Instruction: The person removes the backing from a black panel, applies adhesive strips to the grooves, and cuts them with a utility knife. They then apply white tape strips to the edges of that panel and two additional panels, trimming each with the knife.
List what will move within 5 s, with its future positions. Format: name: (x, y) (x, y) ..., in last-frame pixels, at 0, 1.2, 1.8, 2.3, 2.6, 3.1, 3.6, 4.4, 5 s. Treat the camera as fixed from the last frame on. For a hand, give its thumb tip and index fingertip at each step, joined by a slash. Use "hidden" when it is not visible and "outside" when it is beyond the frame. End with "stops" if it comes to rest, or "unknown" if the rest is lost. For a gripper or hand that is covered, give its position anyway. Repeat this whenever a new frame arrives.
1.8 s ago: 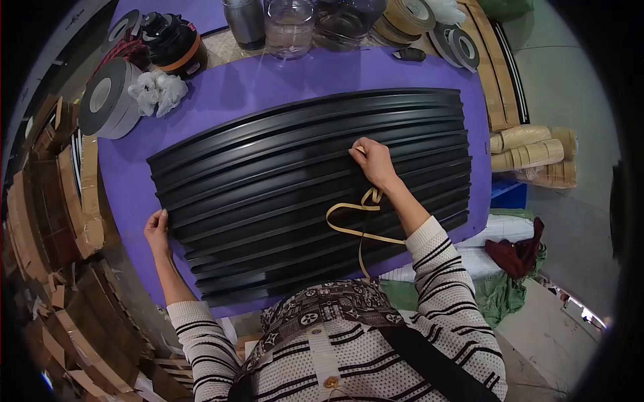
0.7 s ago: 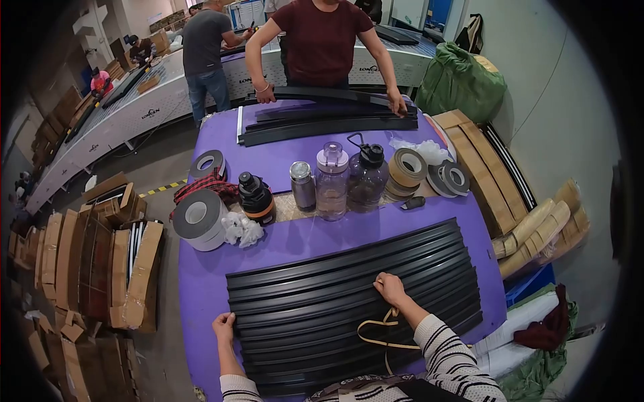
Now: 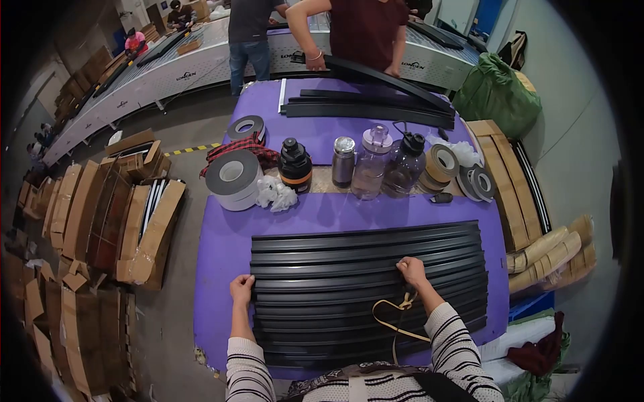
black adhesive strip with yellow backing: (390, 308) (531, 278) (519, 276) (489, 256) (487, 285) (486, 281) (486, 279) (484, 273) (495, 262)
left hand: (252, 276)/(252, 277) (509, 292)/(500, 283) (512, 282)/(506, 271) (510, 270)/(506, 270) (431, 274)/(432, 267) (363, 269)/(362, 268) (366, 269)/(364, 268) (393, 259)/(392, 258) (482, 251)/(481, 250)
right hand: (398, 264)/(400, 265) (583, 243)/(580, 242) (586, 221)/(589, 215) (495, 260)/(490, 255) (489, 254)/(485, 252) stops

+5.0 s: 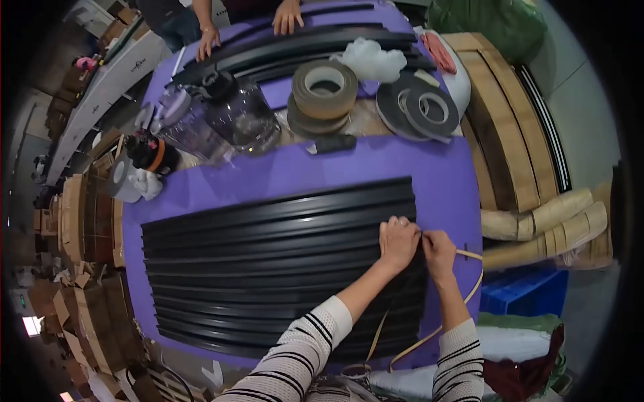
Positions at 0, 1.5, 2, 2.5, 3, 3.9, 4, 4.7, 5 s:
black adhesive strip with yellow backing: (443, 256) (183, 390) (189, 372) (169, 377) (183, 382) outside outside outside (360, 329)
left hand: (418, 233)/(416, 232) (118, 372)/(123, 369) (135, 350)/(142, 351) (151, 366)/(160, 367) (165, 366)/(176, 364) (134, 352)/(139, 346) (139, 325)/(144, 319) (174, 275)/(176, 273) outside
right hand: (425, 236)/(426, 234) outside/(226, 400) outside (188, 391)/(183, 381) (203, 400)/(197, 393) outside outside unknown

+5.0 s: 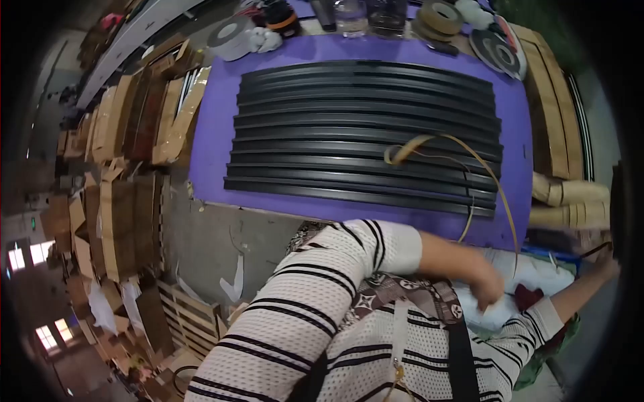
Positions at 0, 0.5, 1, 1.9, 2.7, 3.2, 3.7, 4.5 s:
black adhesive strip with yellow backing: (473, 161) (369, 129) (293, 99) (241, 96) (241, 96) (242, 96) (259, 92) (363, 110)
left hand: (493, 260)/(487, 257) (238, 127)/(240, 125) (244, 110)/(241, 111) (235, 97)/(238, 98) (234, 97)/(238, 98) (234, 96)/(238, 98) (242, 97)/(242, 101) (238, 99)/(239, 101)

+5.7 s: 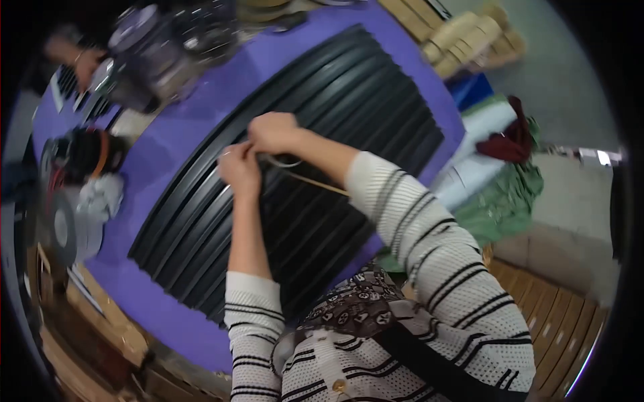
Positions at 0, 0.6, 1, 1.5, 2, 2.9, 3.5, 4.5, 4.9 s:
black adhesive strip with yellow backing: (288, 169) (319, 210) (419, 203) hidden hidden hidden hidden hidden hidden
black foam tape roll with yellow backing: hidden outside outside outside outside outside (442, 142) (445, 271) (428, 292)
left hand: (252, 148)/(248, 143) (240, 146)/(236, 145) (242, 148)/(233, 146) (277, 76)/(271, 73) outside outside (435, 161)/(412, 136) (416, 303)/(418, 295) (392, 323)/(394, 318)
right hand: (256, 153)/(260, 142) (347, 159)/(341, 149) (482, 210)/(487, 207) (460, 126)/(463, 120) (415, 85)/(412, 81) (407, 80)/(404, 76) (412, 186)/(399, 164) (413, 280)/(412, 261) (388, 317)/(386, 288)

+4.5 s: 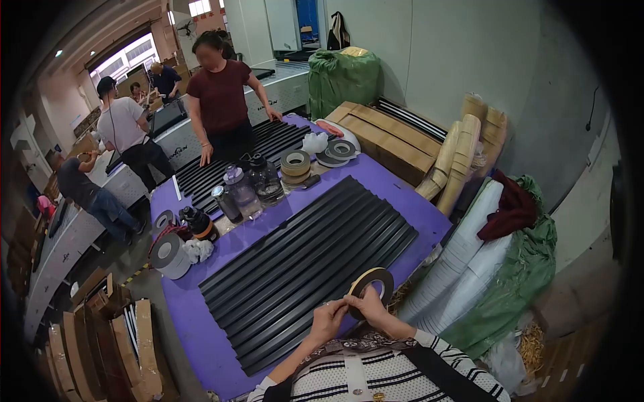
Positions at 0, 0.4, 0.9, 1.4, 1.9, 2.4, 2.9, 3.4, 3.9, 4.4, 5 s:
black foam tape roll with yellow backing: (372, 288) (346, 290) (315, 280) (304, 285) (365, 251) (425, 224) (477, 209) (506, 228) (507, 250) (478, 309) (451, 274)
left hand: (347, 307)/(348, 301) (320, 308)/(319, 301) (301, 303)/(298, 296) (249, 300)/(251, 300) (209, 294)/(212, 294) (204, 298)/(208, 301) (179, 299)/(181, 297) (241, 335)/(241, 340) (194, 308)/(207, 313) (156, 311)/(161, 312) (234, 222)/(248, 227)
right hand: (346, 294)/(351, 288) (317, 303)/(325, 295) (298, 298)/(299, 290) (300, 304)/(290, 288) (361, 249)/(356, 226) (442, 208)/(435, 188) (472, 197)/(474, 185) (491, 227)/(501, 218) (489, 251)/(501, 242) (477, 298)/(473, 300) (455, 276)/(453, 272)

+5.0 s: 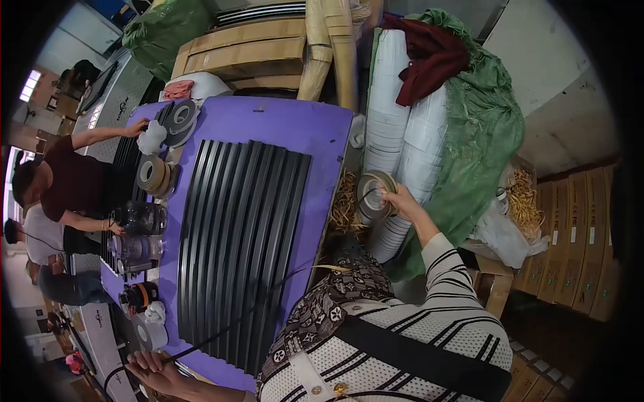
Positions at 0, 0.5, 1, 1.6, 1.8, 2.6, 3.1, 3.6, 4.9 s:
black foam tape roll with yellow backing: (375, 196) (386, 223) (374, 244) hidden hidden hidden hidden hidden hidden
left hand: (127, 364)/(134, 361) (155, 315)/(171, 309) (216, 381)/(236, 373) (283, 287)/(298, 293) (295, 284)/(284, 275) (246, 295)/(249, 292) (226, 297)/(236, 299) (219, 296)/(225, 293) (187, 261)/(185, 261)
right hand: (383, 195)/(379, 188) (382, 221)/(386, 219) (373, 247)/(376, 244) (245, 276)/(237, 264) (236, 275)/(237, 277) (262, 291)/(270, 288) (238, 289)/(231, 284) (231, 233)/(228, 230) (153, 203)/(146, 206)

